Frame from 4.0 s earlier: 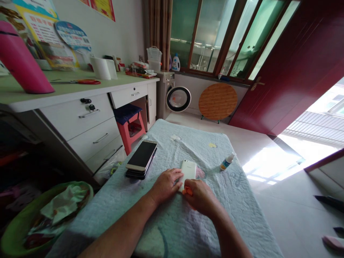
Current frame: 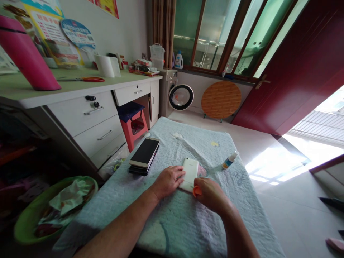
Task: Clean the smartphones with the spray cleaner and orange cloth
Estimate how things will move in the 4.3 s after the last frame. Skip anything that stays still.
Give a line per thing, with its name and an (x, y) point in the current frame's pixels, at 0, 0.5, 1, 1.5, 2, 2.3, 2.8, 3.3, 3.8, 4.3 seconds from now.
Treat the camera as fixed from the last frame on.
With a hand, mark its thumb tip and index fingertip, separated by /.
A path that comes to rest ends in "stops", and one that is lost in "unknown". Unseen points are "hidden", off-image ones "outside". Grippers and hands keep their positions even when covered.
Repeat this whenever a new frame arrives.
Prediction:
orange cloth: (197, 191) (199, 176) (193, 168) (186, 171) (190, 176) (189, 175) (187, 173) (185, 169) (181, 170) (185, 160)
left hand: (182, 180)/(187, 174) (183, 180)/(187, 174) (183, 181)/(187, 173) (179, 174)/(185, 168) (182, 171)/(184, 163) (186, 178)/(188, 168) (180, 174)/(186, 167) (186, 186)/(180, 162) (185, 186)/(179, 162) (188, 189)/(186, 170)
right hand: (198, 192)/(197, 192) (201, 177)/(197, 177) (196, 169)/(191, 164) (190, 174)/(183, 175) (192, 170)/(192, 171) (192, 171)/(190, 173) (186, 176)/(184, 172) (187, 173)/(182, 169) (182, 174)/(178, 171) (186, 160)/(182, 161)

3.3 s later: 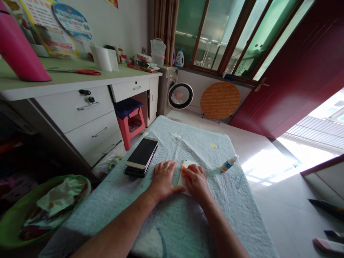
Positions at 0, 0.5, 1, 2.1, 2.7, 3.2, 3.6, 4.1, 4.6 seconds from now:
orange cloth: (184, 171) (179, 172) (183, 162) (183, 164) (180, 178) (180, 176) (183, 164) (188, 158) (190, 159)
left hand: (184, 189)/(178, 164) (183, 188)/(178, 163) (186, 192)/(184, 172) (190, 197)/(185, 180) (186, 195)/(183, 165) (185, 195)/(182, 163) (188, 196)/(188, 176) (190, 195)/(188, 179) (190, 195)/(188, 179)
right hand: (186, 175)/(180, 171) (181, 176)/(176, 173) (184, 162)/(180, 162) (184, 164)/(180, 165) (178, 181)/(175, 182) (181, 177)/(177, 179) (185, 162)/(181, 162) (191, 158)/(186, 158) (192, 159)/(188, 159)

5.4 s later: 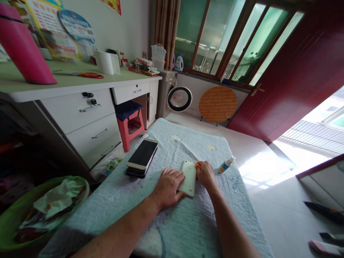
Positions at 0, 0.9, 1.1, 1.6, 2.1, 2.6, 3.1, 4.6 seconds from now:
orange cloth: (198, 166) (197, 195) (197, 192) (198, 168) (196, 193) (192, 198) (182, 192) (194, 164)
left hand: (186, 195)/(186, 180) (185, 194)/(186, 180) (185, 194)/(186, 180) (186, 195)/(185, 180) (186, 194)/(186, 180) (182, 182)/(186, 179) (182, 183)/(187, 180) (182, 187)/(186, 178)
right hand: (199, 166)/(195, 165) (197, 196)/(193, 198) (198, 193)/(193, 194) (199, 170)/(195, 171) (197, 192)/(193, 195) (193, 198)/(192, 208) (183, 191)/(182, 196) (195, 163)/(193, 164)

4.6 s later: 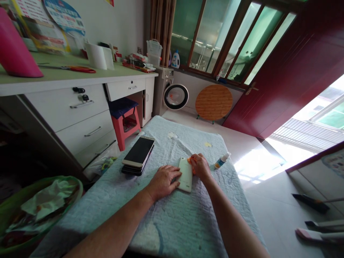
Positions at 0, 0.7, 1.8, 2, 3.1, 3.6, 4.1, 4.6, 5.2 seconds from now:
white smartphone: (185, 175) (185, 173) (182, 175) (184, 172) (191, 173) (191, 173) (189, 170) (202, 171) (211, 171)
orange cloth: (191, 161) (181, 184) (178, 173) (177, 182) (199, 176) (199, 177) (203, 177) (209, 175) (209, 175)
left hand: (179, 184)/(183, 175) (184, 189)/(182, 173) (183, 189)/(181, 167) (183, 188)/(180, 167) (194, 190)/(185, 168) (184, 187)/(183, 167) (182, 182)/(178, 159) (189, 178)/(186, 167) (195, 188)/(194, 173)
right hand: (192, 160)/(190, 161) (182, 184)/(181, 189) (178, 172)/(176, 175) (177, 183)/(177, 189) (200, 170)/(199, 171) (199, 170)/(199, 172) (203, 168)/(202, 167) (197, 169)/(194, 172) (199, 173)/(204, 163)

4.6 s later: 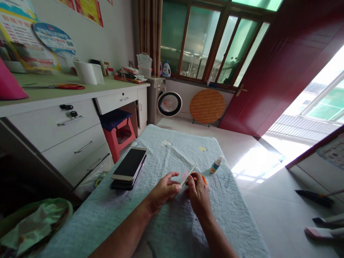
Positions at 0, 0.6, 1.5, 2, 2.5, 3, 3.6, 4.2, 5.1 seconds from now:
white smartphone: (186, 179) (195, 179) (228, 189) (227, 183) (227, 183) (226, 188) (222, 177) stops
small spray bottle: (216, 166) (216, 166) (216, 166) (215, 164) (209, 157) (208, 157) (208, 157) (208, 157) (206, 152)
left hand: (181, 187)/(180, 175) (189, 197)/(188, 181) (186, 198)/(188, 187) (186, 195)/(188, 186) (186, 195)/(188, 186) (186, 196)/(188, 186) (186, 195)/(188, 186) (187, 194)/(189, 186) (187, 196)/(190, 188)
right hand: (190, 176)/(188, 179) (193, 180)/(197, 169) (220, 187)/(231, 181) (216, 169)/(222, 164) (206, 158)/(208, 157) (215, 175)/(225, 167) (214, 173)/(221, 169) (214, 173)/(222, 169) (200, 160)/(200, 154)

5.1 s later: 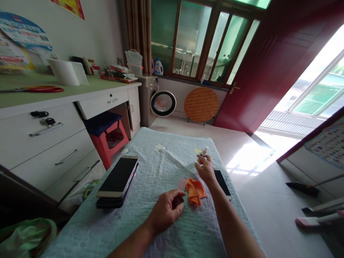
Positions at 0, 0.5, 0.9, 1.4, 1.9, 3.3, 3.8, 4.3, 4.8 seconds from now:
orange cloth: (195, 191) (195, 191) (189, 184) (184, 187) (182, 186) (182, 185) (188, 185) (185, 181) (180, 199)
gold smartphone with black screen: (119, 176) (119, 176) (119, 176) (119, 176) (119, 176) (167, 182) (172, 188) (180, 197) (179, 196)
left hand: (184, 207)/(187, 197) (184, 207)/(187, 198) (182, 208)/(187, 201) (177, 205)/(183, 202) (148, 181)/(148, 170) (166, 191)/(162, 175) (172, 206)/(169, 180) (176, 219)/(177, 191) (180, 221)/(177, 194)
right hand: (197, 164)/(196, 157) (200, 172)/(198, 166) (190, 184)/(191, 184) (182, 188)/(182, 182) (181, 187)/(184, 190) (187, 187)/(185, 190) (188, 180)/(188, 181) (186, 180)/(183, 182) (185, 199)/(180, 207)

